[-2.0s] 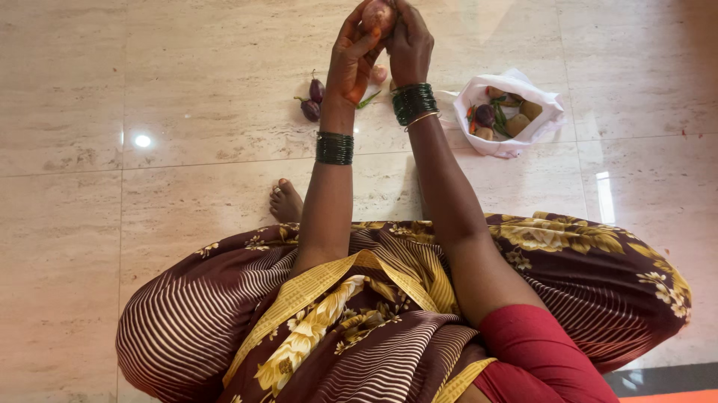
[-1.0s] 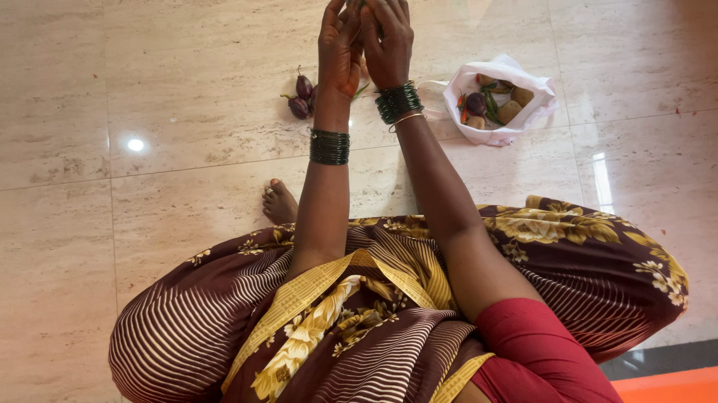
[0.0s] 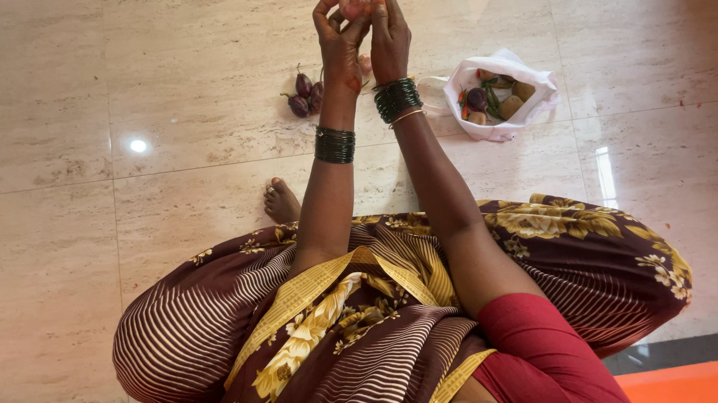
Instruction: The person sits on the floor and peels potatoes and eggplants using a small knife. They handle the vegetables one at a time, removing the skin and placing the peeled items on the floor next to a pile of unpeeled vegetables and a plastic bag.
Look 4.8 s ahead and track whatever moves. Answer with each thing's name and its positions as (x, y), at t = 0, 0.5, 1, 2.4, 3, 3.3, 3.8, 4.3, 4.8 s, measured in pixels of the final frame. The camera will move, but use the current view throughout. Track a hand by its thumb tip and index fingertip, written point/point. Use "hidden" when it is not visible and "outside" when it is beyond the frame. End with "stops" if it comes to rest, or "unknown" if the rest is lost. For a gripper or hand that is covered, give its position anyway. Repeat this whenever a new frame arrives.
small green checked cloth: hidden hidden hidden (380, 2) (370, 5) outside outside outside outside
left hand: (365, 12)/outside (355, 11)/outside (352, 19)/(337, 2) (358, 22)/outside (357, 22)/outside (353, 18)/outside (344, 16)/(334, 1) (343, 12)/(332, 1) (357, 17)/outside
right hand: (381, 5)/(374, 2) (369, 7)/outside (376, 12)/outside (388, 19)/outside (379, 12)/outside (373, 19)/outside (372, 22)/outside (370, 23)/outside (374, 14)/outside

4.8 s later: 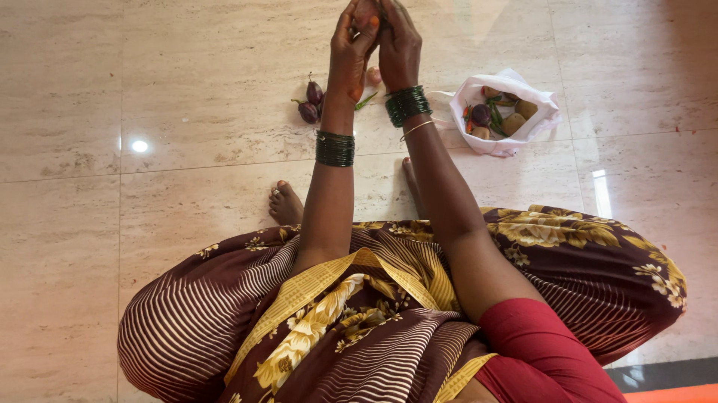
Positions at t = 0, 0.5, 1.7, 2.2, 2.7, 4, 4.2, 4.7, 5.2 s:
pinkish red onion: (366, 13) (362, 16) (358, 16) (358, 20) (358, 17) (388, 14) (378, 10) (388, 10) (379, 9)
small green checked cloth: (379, 8) (360, 2) (366, 2) (355, 2) (355, 1) outside outside outside outside
left hand: (372, 24)/outside (369, 21)/(359, 6) (328, 11)/(369, 21) (330, 13)/(367, 12) (337, 6)/(360, 11) (377, 21)/(384, 8) (375, 20)/outside (383, 22)/(371, 0) (378, 17)/outside
right hand: (389, 22)/outside (385, 29)/outside (392, 27)/(377, 1) (379, 30)/(364, 3) (369, 28)/(368, 1) (415, 6)/outside (398, 16)/outside (405, 10)/outside (384, 14)/outside

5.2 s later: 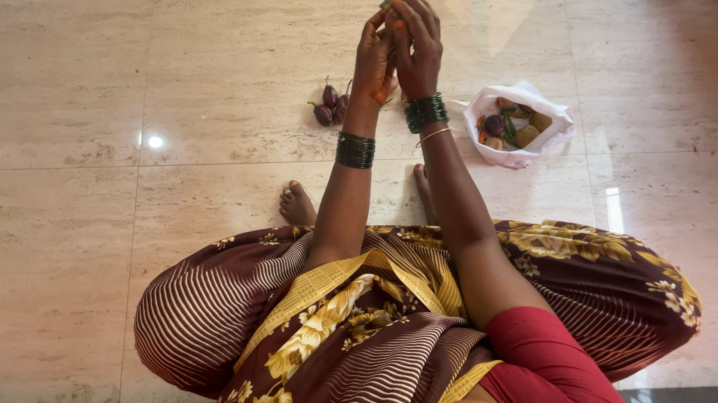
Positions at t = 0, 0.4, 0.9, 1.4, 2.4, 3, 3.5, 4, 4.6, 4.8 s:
pinkish red onion: (394, 20) (400, 25) (385, 12) (394, 14) (404, 26) (392, 18) (382, 20) (375, 18) stops
small green checked cloth: (386, 7) (402, 7) (399, 33) (410, 37) (416, 21) (410, 48) (384, 3) (383, 3) (386, 15) (383, 3)
left hand: (393, 27)/(392, 11) (394, 31)/(392, 18) (382, 25)/(372, 9) (392, 29)/(378, 4) (398, 30)/(398, 16) (389, 26)/(377, 10) (387, 27)/(374, 10) (381, 26)/(365, 12) (371, 22)/(368, 17) (375, 24)/(374, 8)
right hand: (399, 24)/(399, 4) (420, 10)/(404, 5) (406, 18)/(403, 5) (424, 13)/(413, 7) (431, 13)/(421, 5) (420, 22)/(406, 16) (400, 27)/(391, 8) (398, 29)/(391, 5) stops

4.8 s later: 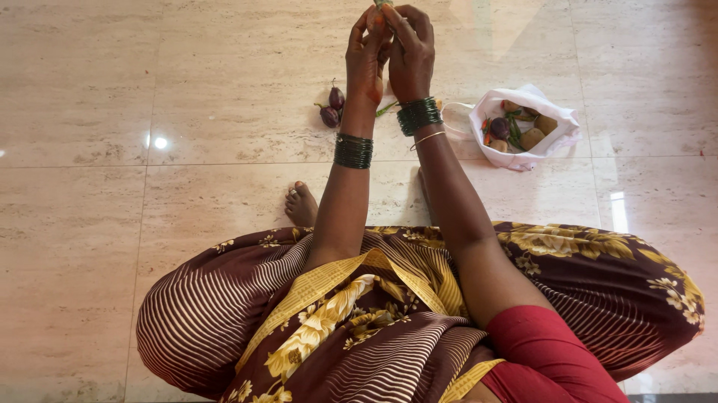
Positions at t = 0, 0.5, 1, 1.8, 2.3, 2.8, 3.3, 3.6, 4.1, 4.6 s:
pinkish red onion: (377, 21) (395, 18) (394, 25) (378, 30) (374, 32) (390, 36) (372, 81) (366, 74) (373, 67) (373, 78)
small green checked cloth: (384, 4) (415, 21) (409, 20) (392, 19) (405, 28) (415, 36) (442, 57) (462, 60) (548, 64) hidden
left hand: (377, 26)/(376, 9) (398, 32)/(390, 14) (395, 40)/(387, 15) (357, 23)/(390, 32) (364, 29)/(377, 27) (389, 41)/(390, 32) (380, 89)/(366, 76) (365, 85)/(358, 75) (365, 88)/(360, 73) (387, 98)/(386, 95)
right hand: (398, 34)/(386, 8) (417, 28)/(412, 4) (413, 27)/(404, 9) (407, 33)/(395, 11) (390, 42)/(380, 23) (424, 44)/(417, 30) (448, 65)/(447, 45) (468, 69)/(468, 47) (544, 76)/(559, 60) (463, 124)/(486, 111)

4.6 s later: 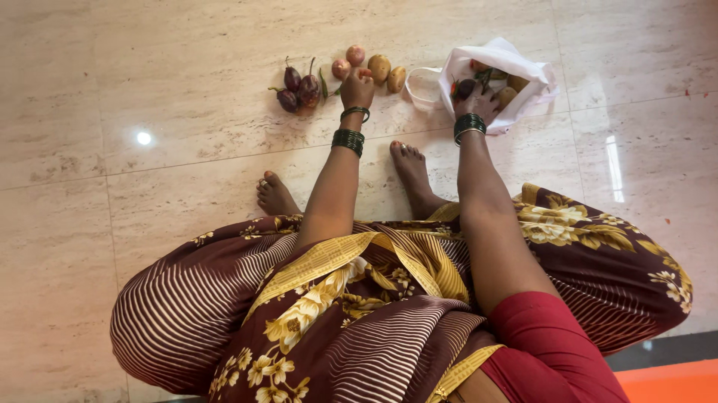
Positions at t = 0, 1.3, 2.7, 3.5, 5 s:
small green checked cloth: hidden hidden (298, 38) (293, 50) (367, 7)
small purple eggplant: (466, 88) (484, 78) (287, 62) (272, 41) (330, 39)
curved green chili: hidden (354, 85) hidden hidden (351, 113)
short green chili: (323, 83) (350, 88) hidden hidden (345, 119)
left hand: (371, 74)/(369, 70) (351, 96)/(343, 89) (273, 12)/(304, 10) (260, 4)/(289, 10) (351, 9)/(360, 7)
right hand: (456, 95)/(480, 79) (482, 75)/(514, 58) (302, 48)/(299, 26) (307, 50)/(298, 40) (375, 9)/outside

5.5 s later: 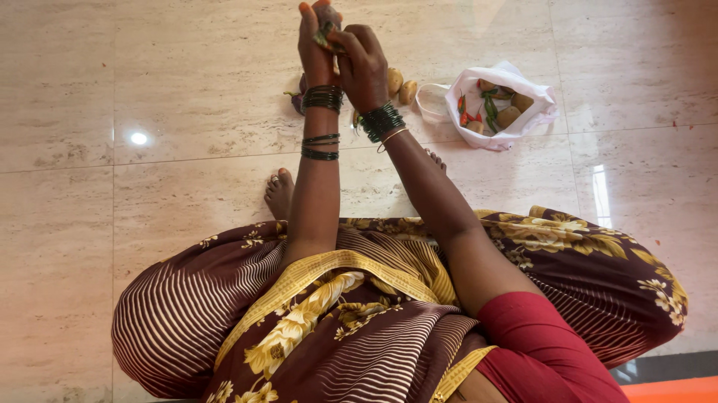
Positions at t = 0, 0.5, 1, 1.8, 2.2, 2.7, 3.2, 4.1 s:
small green checked cloth: (326, 39) (368, 14) (357, 14) (359, 9) (317, 39) (369, 8) (339, 14) (335, 22)
small purple eggplant: (326, 18) (355, 27) (357, 37) (356, 33) (319, 27) (365, 30) (331, 24) (339, 34)
left hand: (298, 14)/(326, 5) (330, 8)/(352, 5) (335, 21)/(358, 19) (336, 17)/(358, 21) (289, 16)/(313, 9) (346, 16)/(368, 14) (309, 20)/(329, 7) (315, 23)/(341, 13)
right hand: (343, 48)/(335, 36) (373, 21)/(371, 8) (372, 26)/(365, 10) (373, 20)/(369, 6) (334, 47)/(326, 37) (386, 21)/(377, 1) (351, 36)/(345, 15) (348, 33)/(343, 17)

